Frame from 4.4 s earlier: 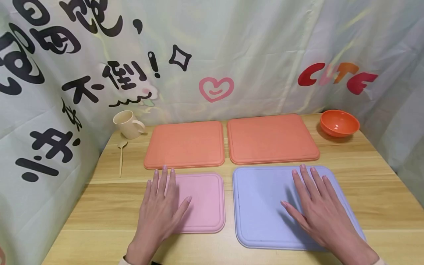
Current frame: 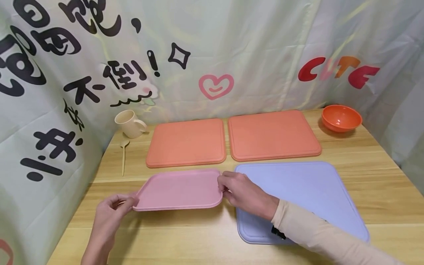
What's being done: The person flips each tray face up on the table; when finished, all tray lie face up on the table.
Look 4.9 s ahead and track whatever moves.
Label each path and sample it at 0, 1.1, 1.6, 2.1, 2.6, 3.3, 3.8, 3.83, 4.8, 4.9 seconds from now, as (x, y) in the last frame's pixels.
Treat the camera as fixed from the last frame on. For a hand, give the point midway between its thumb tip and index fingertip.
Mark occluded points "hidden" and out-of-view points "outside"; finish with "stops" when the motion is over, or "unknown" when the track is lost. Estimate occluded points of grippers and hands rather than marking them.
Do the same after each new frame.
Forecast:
large blue tray: (295, 201) (295, 201) (295, 201) (295, 201) (295, 201) (291, 196) (286, 183) (286, 182) (289, 171) (289, 172)
left hand: (139, 200) (152, 200) (215, 194) (247, 189) (247, 182) (239, 173) (231, 161) stops
right hand: (227, 193) (229, 204) (274, 187) (324, 184) (338, 181) (344, 170) (346, 160) (346, 160) (360, 158) (363, 160)

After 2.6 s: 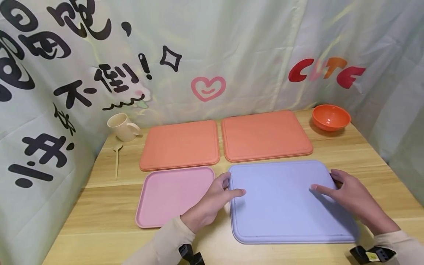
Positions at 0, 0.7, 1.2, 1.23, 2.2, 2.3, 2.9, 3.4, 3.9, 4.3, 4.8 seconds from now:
large blue tray: (287, 200) (283, 195) (278, 182) (278, 181) (279, 170) (280, 171) (285, 177) (282, 191) (279, 198) stops
left hand: (240, 183) (232, 173) (223, 162) (223, 161) (221, 158) (221, 160) (221, 184) (224, 217) (230, 240) (230, 245) (233, 194)
right hand: (329, 179) (334, 169) (335, 159) (335, 158) (348, 155) (350, 158) (366, 169) (347, 186) (342, 200) (339, 205) (337, 182)

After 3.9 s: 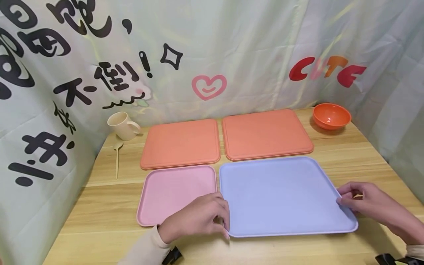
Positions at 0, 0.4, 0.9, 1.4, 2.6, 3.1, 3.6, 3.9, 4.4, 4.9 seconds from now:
large orange tray: (266, 134) (266, 134) (266, 134) (266, 134) (264, 133) (263, 130) (262, 121) (262, 117) (263, 115) (264, 120)
left hand: (231, 238) (231, 243) (235, 192) (225, 145) (233, 133) (231, 129) (228, 121) (226, 115) (221, 108) (217, 114)
right hand: (342, 199) (339, 203) (338, 180) (311, 143) (305, 120) (308, 116) (303, 107) (310, 101) (311, 96) (318, 101)

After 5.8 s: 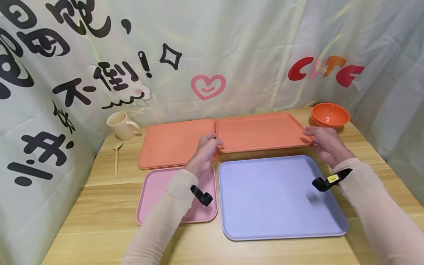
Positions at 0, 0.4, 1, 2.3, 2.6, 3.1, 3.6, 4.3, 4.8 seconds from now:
medium orange tray: (179, 144) (179, 144) (179, 144) (178, 143) (178, 143) (178, 143) (176, 139) (174, 128) (172, 124)
left hand: (224, 138) (226, 141) (212, 135) (149, 149) (148, 148) (148, 147) (146, 143) (141, 129) (129, 125)
right hand: (310, 128) (304, 134) (297, 127) (212, 134) (210, 134) (210, 131) (215, 126) (215, 115) (212, 112)

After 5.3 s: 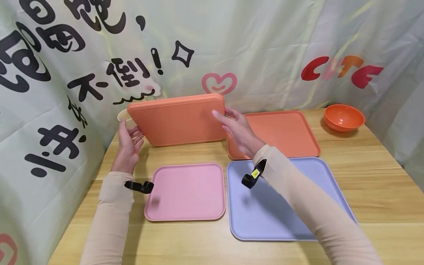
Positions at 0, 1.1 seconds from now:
medium orange tray: (181, 121) (188, 138)
left hand: (134, 123) (149, 135)
right hand: (222, 110) (225, 133)

